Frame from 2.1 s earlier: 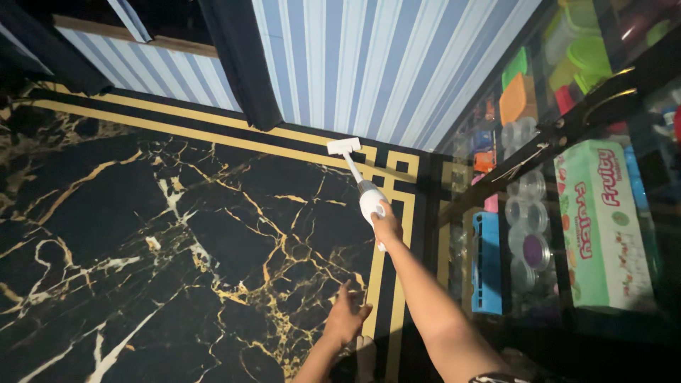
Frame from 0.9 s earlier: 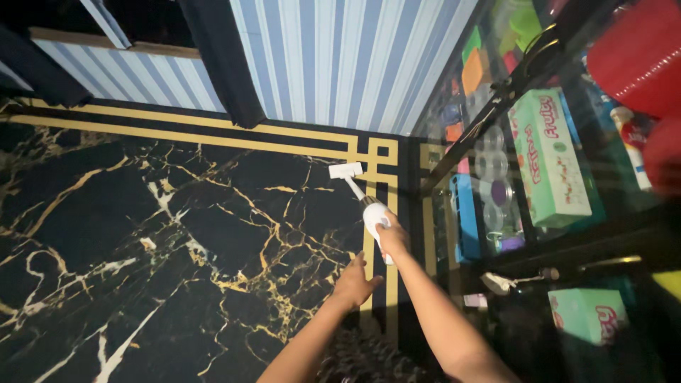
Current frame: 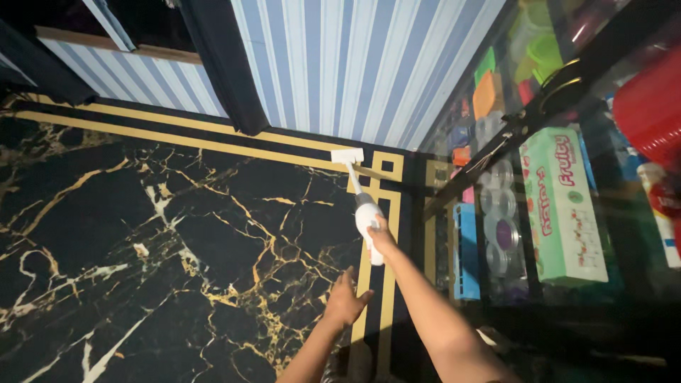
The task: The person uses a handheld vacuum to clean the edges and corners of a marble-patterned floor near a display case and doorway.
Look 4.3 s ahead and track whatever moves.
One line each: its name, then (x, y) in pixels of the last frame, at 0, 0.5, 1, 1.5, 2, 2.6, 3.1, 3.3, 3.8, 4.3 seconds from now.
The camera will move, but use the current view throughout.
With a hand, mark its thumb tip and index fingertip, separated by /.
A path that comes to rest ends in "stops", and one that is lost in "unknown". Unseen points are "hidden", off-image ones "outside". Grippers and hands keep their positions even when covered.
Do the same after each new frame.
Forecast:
white handheld stick vacuum: (365, 206) (352, 252) (363, 224) (367, 177) (346, 230) (339, 241) (349, 203) (353, 193) (351, 209) (346, 275)
left hand: (370, 291)/(346, 263) (357, 305)/(339, 273) (374, 267)/(367, 247) (377, 221)/(360, 185) (343, 279)/(331, 258) (328, 293)/(321, 269) (340, 240)/(333, 226) (345, 227)/(339, 218) (346, 255)/(338, 240) (333, 323)/(327, 310)
right hand: (367, 227)/(375, 213) (346, 284)/(345, 268) (349, 254)/(352, 238) (379, 225)/(380, 195) (353, 263)/(331, 242) (340, 270)/(322, 259) (351, 230)/(335, 219) (356, 218)/(341, 209) (353, 236)/(338, 228) (341, 307)/(328, 297)

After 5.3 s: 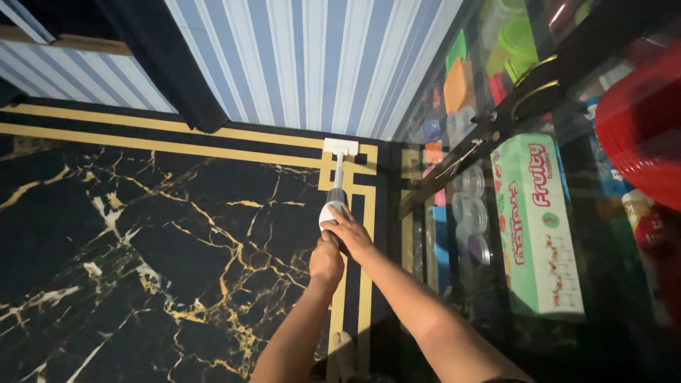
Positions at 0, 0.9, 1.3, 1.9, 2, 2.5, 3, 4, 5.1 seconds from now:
white handheld stick vacuum: (334, 203) (318, 262) (328, 241) (349, 182) (350, 186) (334, 245) (322, 282) (357, 201) (284, 279)
left hand: (335, 248)/(326, 235) (314, 321)/(302, 298) (321, 292)/(315, 280) (349, 227)/(340, 215) (348, 233)/(339, 220) (326, 291)/(317, 280) (307, 338)/(295, 315) (357, 247)/(346, 237) (281, 338)/(266, 319)
right hand: (334, 234)/(322, 226) (313, 300)/(302, 287) (322, 278)/(314, 268) (350, 212)/(337, 204) (347, 214)/(337, 208) (324, 274)/(314, 267) (312, 318)/(299, 306) (351, 230)/(343, 224) (277, 309)/(267, 303)

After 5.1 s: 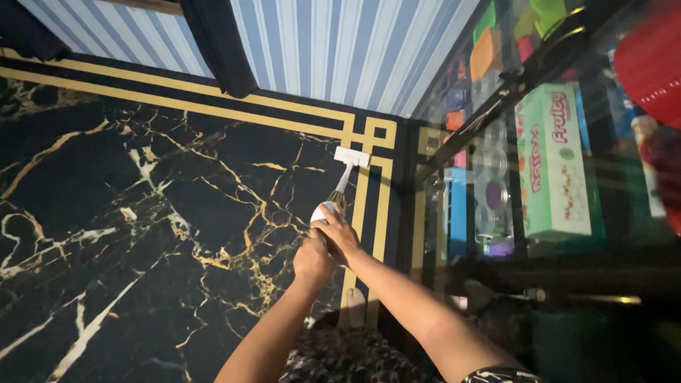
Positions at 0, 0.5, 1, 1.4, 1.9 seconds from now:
white handheld stick vacuum: (330, 205) (357, 159) (359, 149) (335, 205) (315, 249)
left hand: (327, 255)/(313, 238) (356, 200)/(347, 191) (361, 192)/(351, 180) (328, 251)/(316, 231) (303, 295)/(293, 283)
right hand: (321, 234)/(314, 227) (352, 188)/(346, 181) (356, 178)/(349, 171) (330, 233)/(319, 225) (305, 274)/(295, 270)

